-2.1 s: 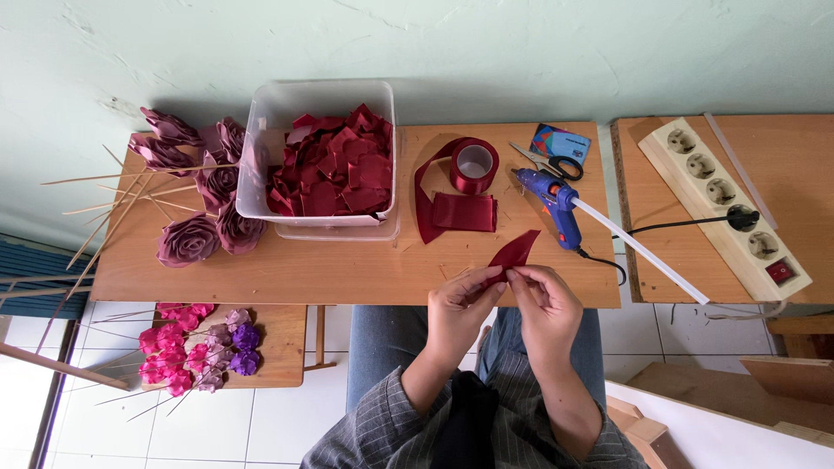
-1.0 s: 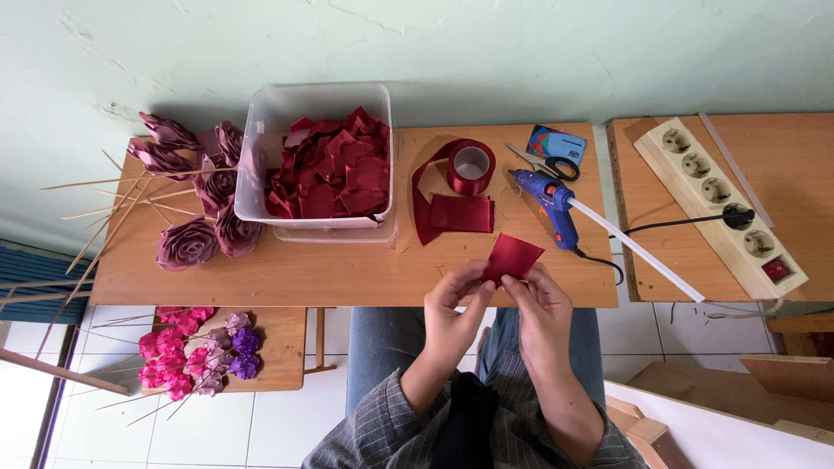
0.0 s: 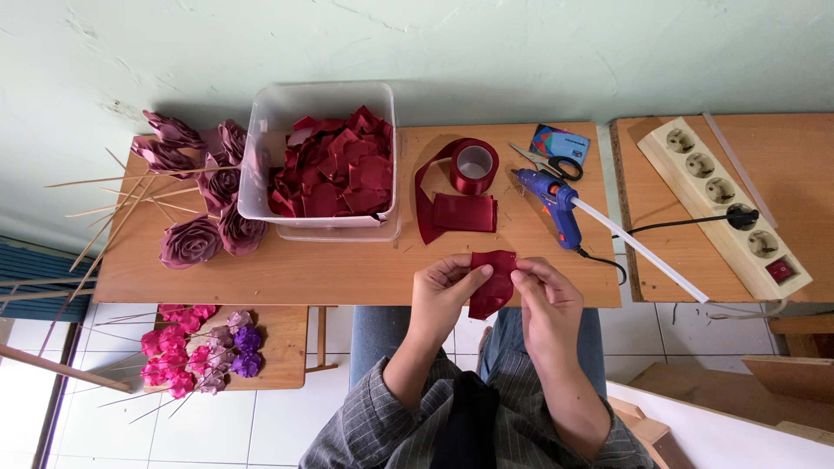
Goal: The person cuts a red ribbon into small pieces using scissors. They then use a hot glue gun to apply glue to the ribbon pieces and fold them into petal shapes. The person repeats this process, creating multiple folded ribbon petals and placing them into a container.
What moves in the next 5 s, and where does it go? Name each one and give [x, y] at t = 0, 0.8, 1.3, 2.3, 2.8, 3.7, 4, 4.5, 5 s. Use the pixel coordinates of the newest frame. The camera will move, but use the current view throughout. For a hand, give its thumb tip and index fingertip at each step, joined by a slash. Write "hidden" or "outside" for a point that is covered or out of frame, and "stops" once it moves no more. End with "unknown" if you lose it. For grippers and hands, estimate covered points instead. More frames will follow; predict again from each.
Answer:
red satin ribbon piece: [491, 281] [486, 296] [479, 294] [483, 299] [476, 301] [497, 274] [474, 263] stops
blue hot glue gun: [554, 201] [554, 201] [554, 201] [554, 201] [554, 201] [554, 201] [554, 201] [557, 201] [548, 270]
left hand: [496, 270]/[492, 262] [482, 266]/[487, 268] [473, 262]/[479, 269] [491, 275]/[492, 278] [490, 280]/[489, 278] [493, 280]/[486, 268] [464, 264]/[460, 258] stops
right hand: [510, 275]/[514, 264] [510, 283]/[498, 275] [501, 284]/[487, 277] [485, 294]/[491, 298] [487, 295]/[486, 291] [502, 277]/[509, 274] [568, 237]/[601, 223] [541, 229]/[558, 222] [530, 279]/[541, 285]

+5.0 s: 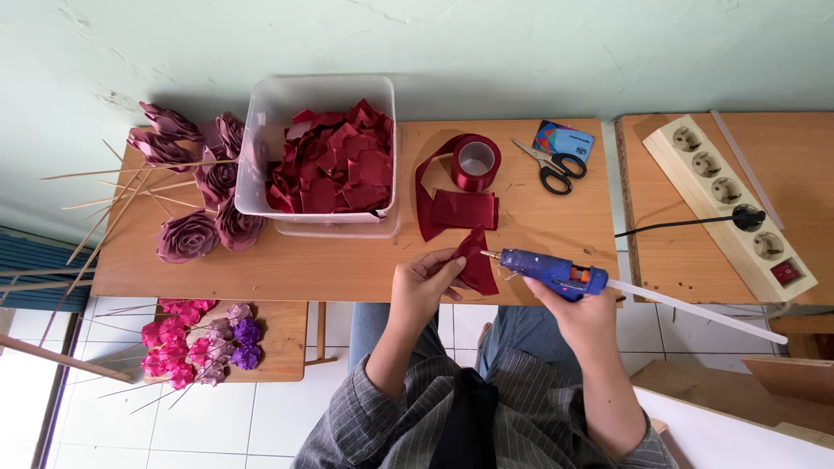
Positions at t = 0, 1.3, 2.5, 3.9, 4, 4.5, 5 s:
blue hot glue gun: [550, 272] [541, 271] [556, 274] [550, 278] [549, 277] [565, 240] [554, 200]
left hand: [462, 263]/[461, 254] [464, 267]/[464, 256] [456, 259]/[458, 249] [453, 253]/[453, 241] stops
right hand: [531, 280]/[542, 286] [525, 280]/[545, 298] [538, 285]/[551, 298] [530, 286]/[563, 315] [534, 284]/[561, 311] [545, 250]/[569, 268] [531, 212]/[568, 206]

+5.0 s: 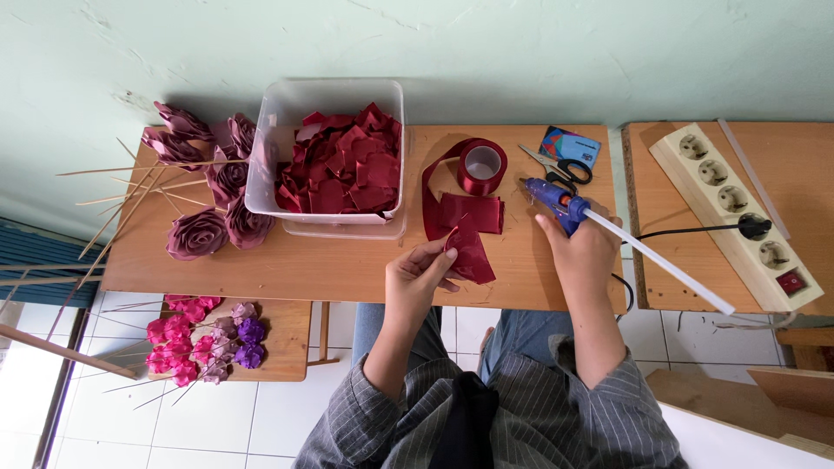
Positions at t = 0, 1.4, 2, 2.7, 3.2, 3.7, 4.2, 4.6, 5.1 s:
red satin ribbon piece: [469, 251] [503, 256] [495, 259] [499, 260] [504, 261] [503, 261] [502, 256] [509, 321] [513, 259]
left hand: [454, 254]/[452, 241] [494, 293]/[504, 291] [494, 290]/[496, 288] [503, 292]/[494, 287] [500, 282]/[469, 277] [497, 282]/[449, 267] [490, 281]/[456, 237] [486, 314]/[482, 240] [499, 296]/[483, 260]
right hand: [535, 217]/[571, 211] [512, 293]/[545, 251] [519, 297]/[525, 284] [513, 285]/[523, 283] [512, 283]/[533, 279] [513, 286]/[539, 265] [566, 284]/[552, 252] [598, 307]/[498, 302] [610, 289]/[528, 247]

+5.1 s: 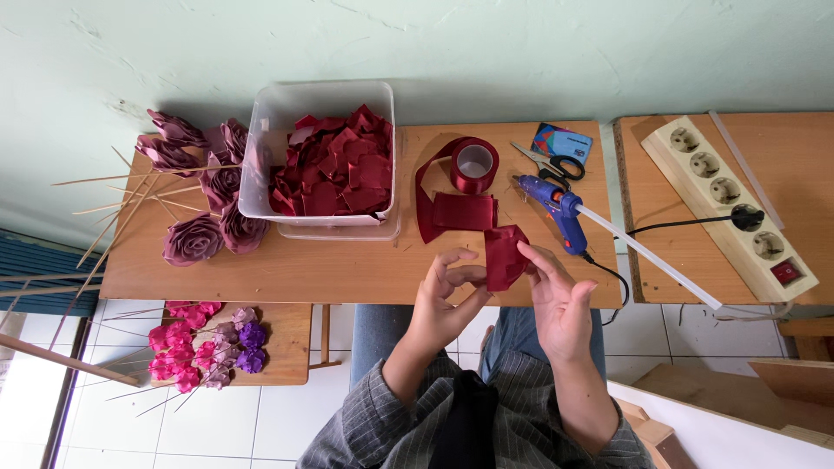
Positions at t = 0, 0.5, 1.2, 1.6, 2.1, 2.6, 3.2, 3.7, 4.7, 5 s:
red satin ribbon piece: [504, 257] [505, 251] [511, 259] [509, 265] [506, 264] [492, 237] [334, 126] hidden hidden hidden
left hand: [492, 293]/[474, 258] [493, 285]/[491, 277] [498, 286]/[489, 277] [497, 282]/[474, 262] [495, 277]/[449, 253] [456, 266]/[434, 241] [406, 263]/[404, 257] [405, 263]/[404, 257] [413, 257]/[416, 255] [449, 263]/[443, 253]
right hand: [600, 284]/[519, 244] [509, 287]/[514, 265] [504, 285]/[512, 282] [504, 281]/[522, 285] [505, 277]/[539, 287] [494, 252]/[515, 250] [344, 148]/[342, 128] [370, 130]/[353, 130] [464, 229]/[460, 226] [467, 241]/[461, 235]

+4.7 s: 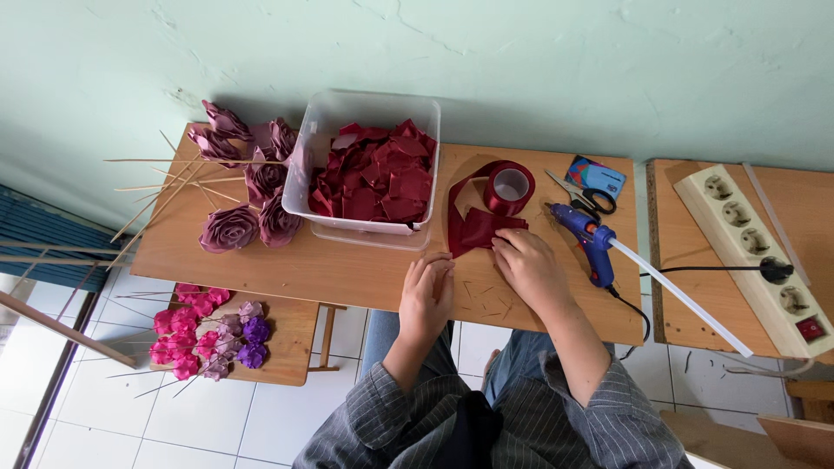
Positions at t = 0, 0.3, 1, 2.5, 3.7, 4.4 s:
blue hot glue gun: [588, 238] [588, 238] [585, 233] [572, 268] [566, 286] [562, 284]
red satin ribbon piece: [487, 231] [497, 235] [498, 262] [495, 266] [485, 253] [482, 252]
left hand: [448, 271]/[452, 269] [484, 280]/[478, 269] [485, 256]/[485, 251] [488, 259]/[485, 254] [472, 246]/[472, 243] [468, 246]/[468, 245]
right hand: [498, 249]/[494, 246] [502, 261]/[498, 255] [572, 253]/[612, 237] [560, 277]/[573, 284] [554, 290]/[576, 300] [552, 290]/[576, 304]

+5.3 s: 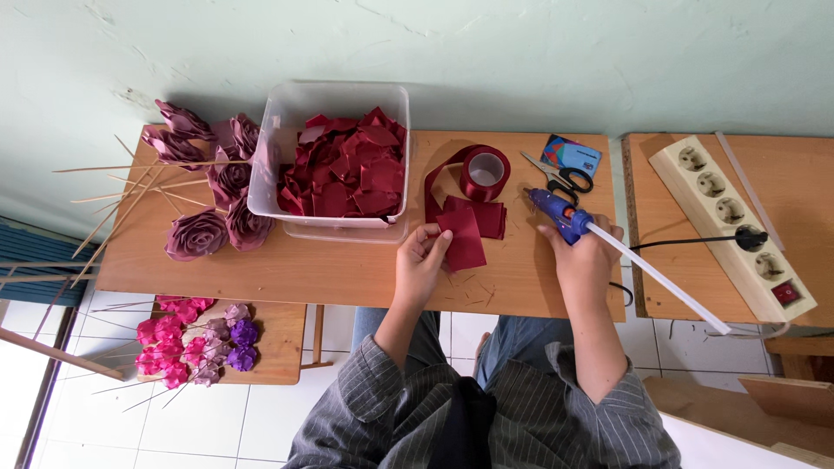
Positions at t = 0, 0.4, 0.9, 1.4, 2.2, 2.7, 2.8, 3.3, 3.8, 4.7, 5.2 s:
red satin ribbon piece: [461, 238] [473, 249] [507, 269] [519, 259] [520, 256] [519, 259] [519, 259] [507, 267] [494, 278] [490, 293] [492, 291]
left hand: [447, 235]/[447, 233] [460, 245]/[460, 246] [499, 276]/[489, 246] [508, 287]/[506, 271] [508, 292]/[506, 271] [505, 291]/[502, 268] [505, 291]/[501, 269] [490, 277]/[474, 264] [490, 272]/[481, 262] [487, 269]/[487, 269] [486, 263]/[486, 265]
right hand: [542, 229]/[575, 228] [533, 292]/[545, 282] [519, 298]/[516, 287] [527, 285]/[527, 278] [514, 280]/[524, 272] [513, 277]/[518, 268] [512, 278]/[516, 270] [503, 287]/[506, 286] [514, 274]/[513, 260] [513, 280]/[502, 276] [515, 279]/[496, 277]

